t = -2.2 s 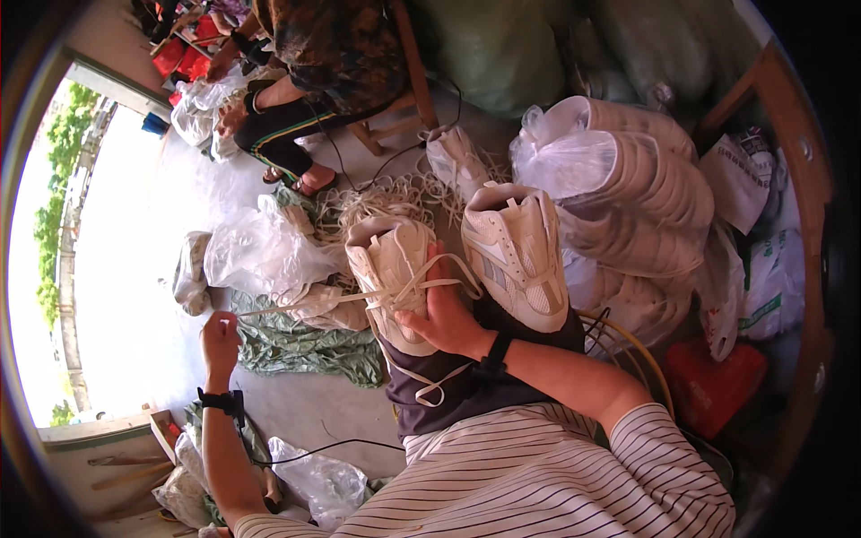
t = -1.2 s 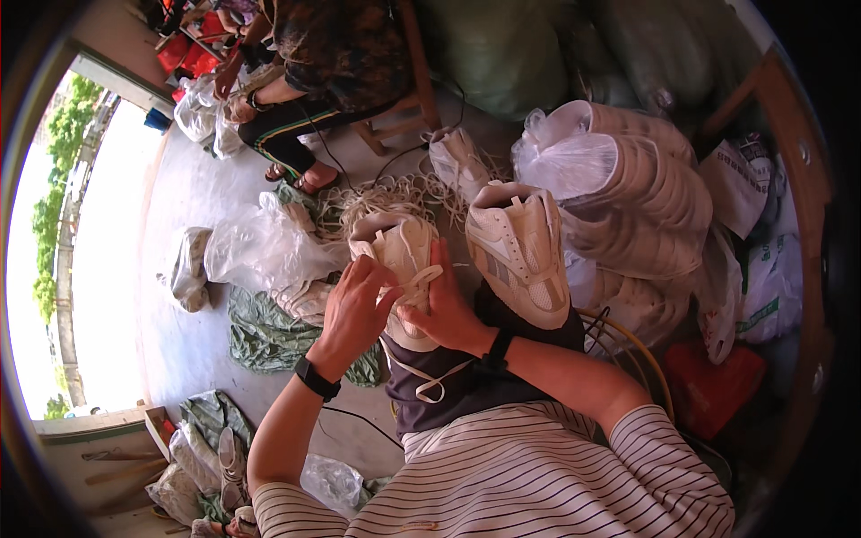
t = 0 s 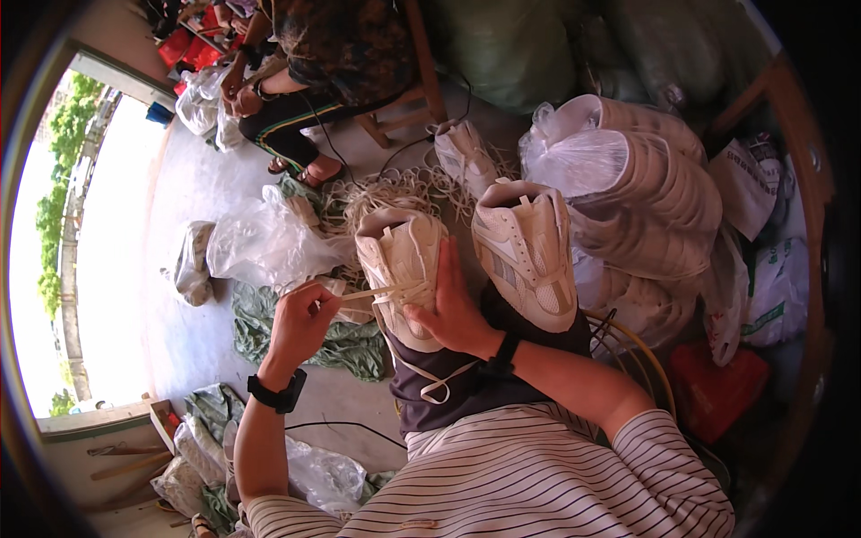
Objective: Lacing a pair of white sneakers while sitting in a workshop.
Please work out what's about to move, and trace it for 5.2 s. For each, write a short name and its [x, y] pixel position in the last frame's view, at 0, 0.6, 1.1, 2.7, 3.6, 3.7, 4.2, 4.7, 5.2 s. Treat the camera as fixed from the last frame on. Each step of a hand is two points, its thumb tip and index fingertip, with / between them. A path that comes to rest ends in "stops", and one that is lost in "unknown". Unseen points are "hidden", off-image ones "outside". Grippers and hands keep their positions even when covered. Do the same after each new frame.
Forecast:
white sneaker: [526, 254] [526, 254] [526, 254] [526, 254] [526, 257] [522, 255] [513, 247] [506, 241] [499, 241]
flat cream shoelace: [393, 291] [374, 307] [394, 325] [287, 357] [404, 297] [415, 294] stops
flat cream shoelace: hidden hidden hidden hidden hidden hidden hidden [358, 214] [335, 211]
left hand: [340, 300]/[334, 302] [356, 322]/[353, 326] [438, 415]/[450, 400] [197, 351]/[206, 338] [356, 297]/[360, 297] [367, 270]/[370, 271] [374, 217]/[375, 216] [363, 204]/[370, 209] [334, 212]/[342, 211]
right hand: [414, 305]/[451, 240] [414, 318]/[448, 254] [440, 328]/[423, 313] [417, 170]/[414, 152] [496, 233]/[522, 192] [475, 253]/[514, 201] [469, 249]/[509, 203] stops

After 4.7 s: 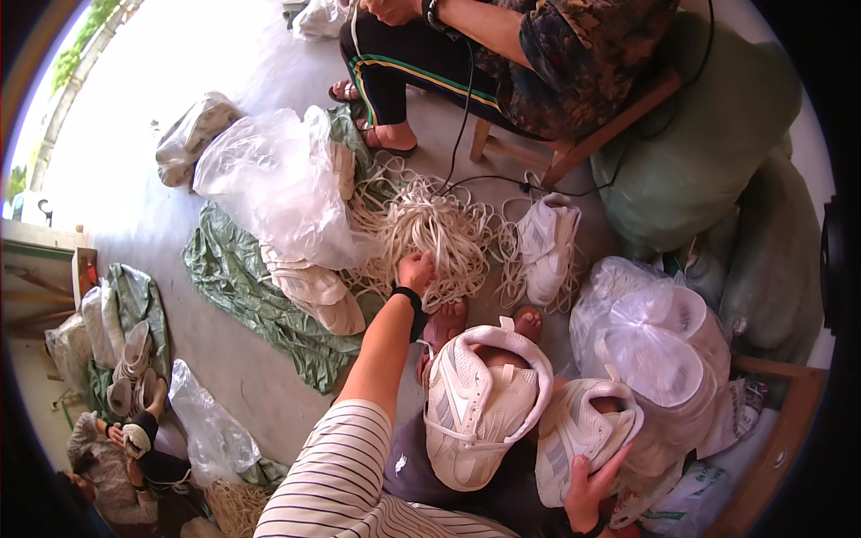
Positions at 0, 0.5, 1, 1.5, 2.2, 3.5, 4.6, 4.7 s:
white sneaker: [583, 434] [585, 443] [582, 458] [581, 473] [595, 456] stops
flat cream shoelace: [418, 253] [404, 247] [329, 322] hidden hidden outside outside outside
left hand: [434, 247]/[435, 255] [402, 248]/[413, 253] [175, 197]/[216, 209] unknown
right hand: [584, 459]/[632, 432] [587, 473]/[638, 441] [588, 513]/[646, 473] outside/[641, 506] unknown

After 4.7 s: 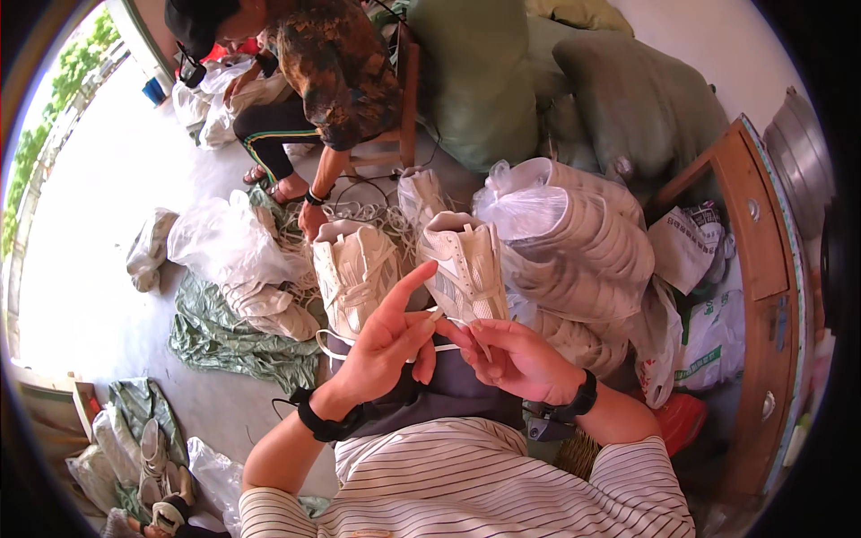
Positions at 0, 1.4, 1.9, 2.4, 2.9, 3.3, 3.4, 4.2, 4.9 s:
flat cream shoelace: [441, 347] [523, 284] [534, 280] [535, 277] [517, 303] [516, 284] [511, 288] [498, 280] [492, 311]
left hand: [430, 317]/[432, 262] [510, 304]/[507, 281] [523, 295]/[522, 299] [528, 288]/[537, 300] [503, 264]/[517, 273] [521, 263]/[530, 263] [511, 258]/[518, 262] [489, 239]/[509, 231] [456, 245]/[469, 250]
right hand: [487, 321]/[468, 333] [532, 275]/[513, 281] [531, 273]/[523, 281] [531, 273]/[525, 283] [551, 257]/[532, 277] [534, 277]/[526, 308] [528, 275]/[518, 290] [517, 282]/[505, 301] [530, 265]/[513, 275]

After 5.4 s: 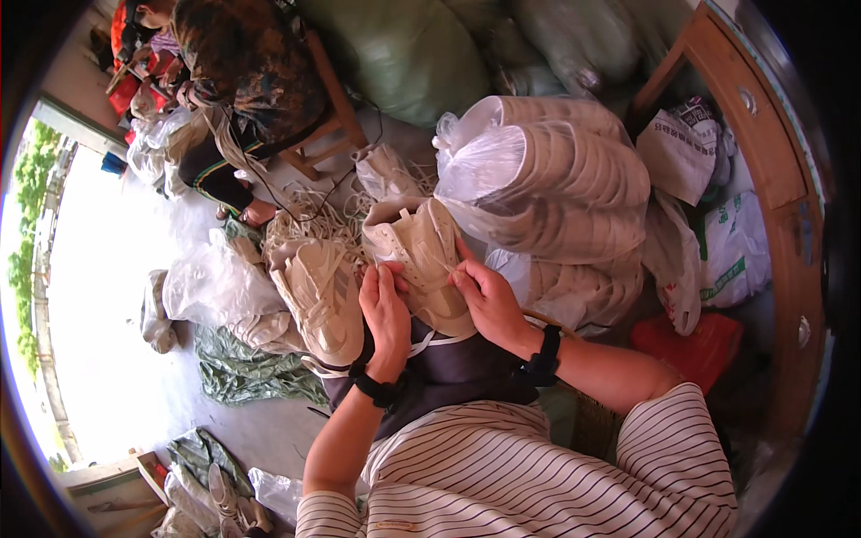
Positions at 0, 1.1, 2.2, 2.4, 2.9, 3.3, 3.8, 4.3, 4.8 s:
white sneaker: [422, 262] [406, 274] [391, 282] [389, 284] [398, 277] [404, 275] stops
left hand: [388, 262]/[404, 265] [417, 283]/[407, 294] [411, 285]/[393, 299] [408, 288]/[390, 301] [413, 285]/[394, 298] [417, 282]/[397, 295] [419, 283]/[398, 296] [417, 288]/[396, 297] [419, 301]/[411, 288]
right hand: [461, 274]/[459, 284] [452, 274]/[456, 273] [443, 279]/[448, 279] [433, 272]/[441, 271] [440, 278]/[452, 277] [441, 273]/[455, 273] [442, 276]/[457, 276] [430, 281]/[445, 280] [445, 281]/[457, 277]

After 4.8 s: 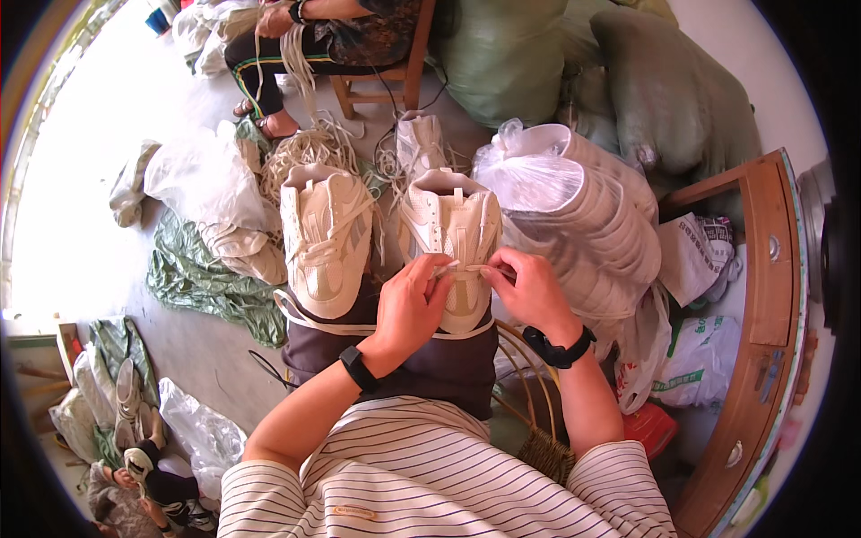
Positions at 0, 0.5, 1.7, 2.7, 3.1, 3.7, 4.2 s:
flat cream shoelace: [451, 336] [453, 333] [447, 337] [400, 266] [396, 267] [400, 270] [388, 265]
left hand: [451, 278]/[448, 262] [453, 271]/[454, 262] [447, 271]/[438, 269] [265, 266]/[265, 269] [145, 273]/[148, 272] [102, 290]/[106, 283] [109, 299]/[115, 297]
right hand: [486, 270]/[496, 270] [473, 262]/[494, 264] [481, 265]/[498, 267] [495, 272]/[502, 270] [500, 273]/[506, 269] [517, 303]/[513, 300] [515, 279]/[509, 273]

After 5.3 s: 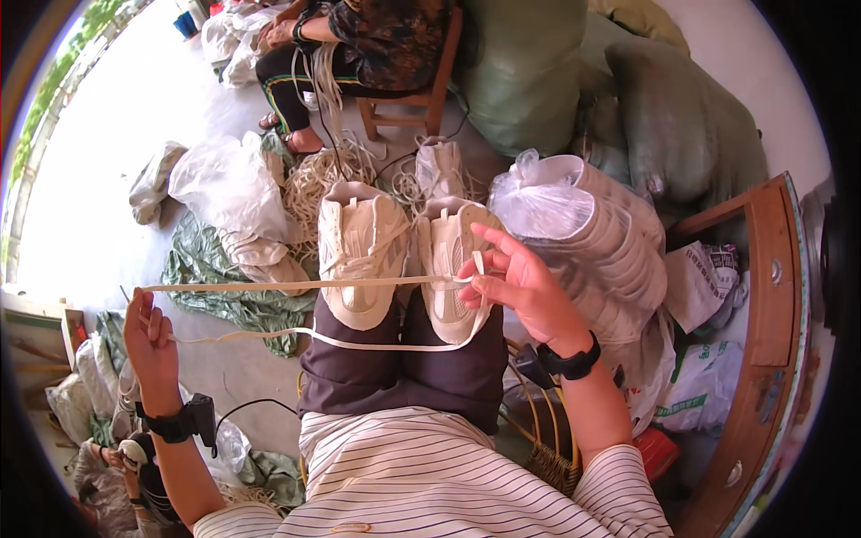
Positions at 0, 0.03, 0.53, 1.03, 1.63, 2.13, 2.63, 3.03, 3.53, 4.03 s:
white sneaker: [453, 268] [453, 268] [454, 268] [467, 270] [469, 270] [478, 272] [473, 273] stops
flat cream shoelace: [390, 281] [390, 281] [384, 281] [390, 285] [406, 279] [410, 281] [404, 284] stops
left hand: [139, 291]/[142, 294] [140, 290]/[143, 293] [136, 287]/[139, 289] [138, 279]/[142, 283] [98, 250]/[102, 248] [91, 263]/[90, 240] [98, 250]/[99, 252] [106, 260]/[107, 258] [81, 256]/[81, 239] [64, 268]/[65, 254]
right hand: [484, 291]/[466, 240] [482, 281]/[475, 232] [477, 246]/[497, 204] [501, 261]/[521, 226] [511, 286]/[527, 223] [504, 299]/[533, 243] [510, 324]/[511, 329] [528, 312]/[513, 316] [505, 284]/[502, 295] [487, 276]/[493, 294]

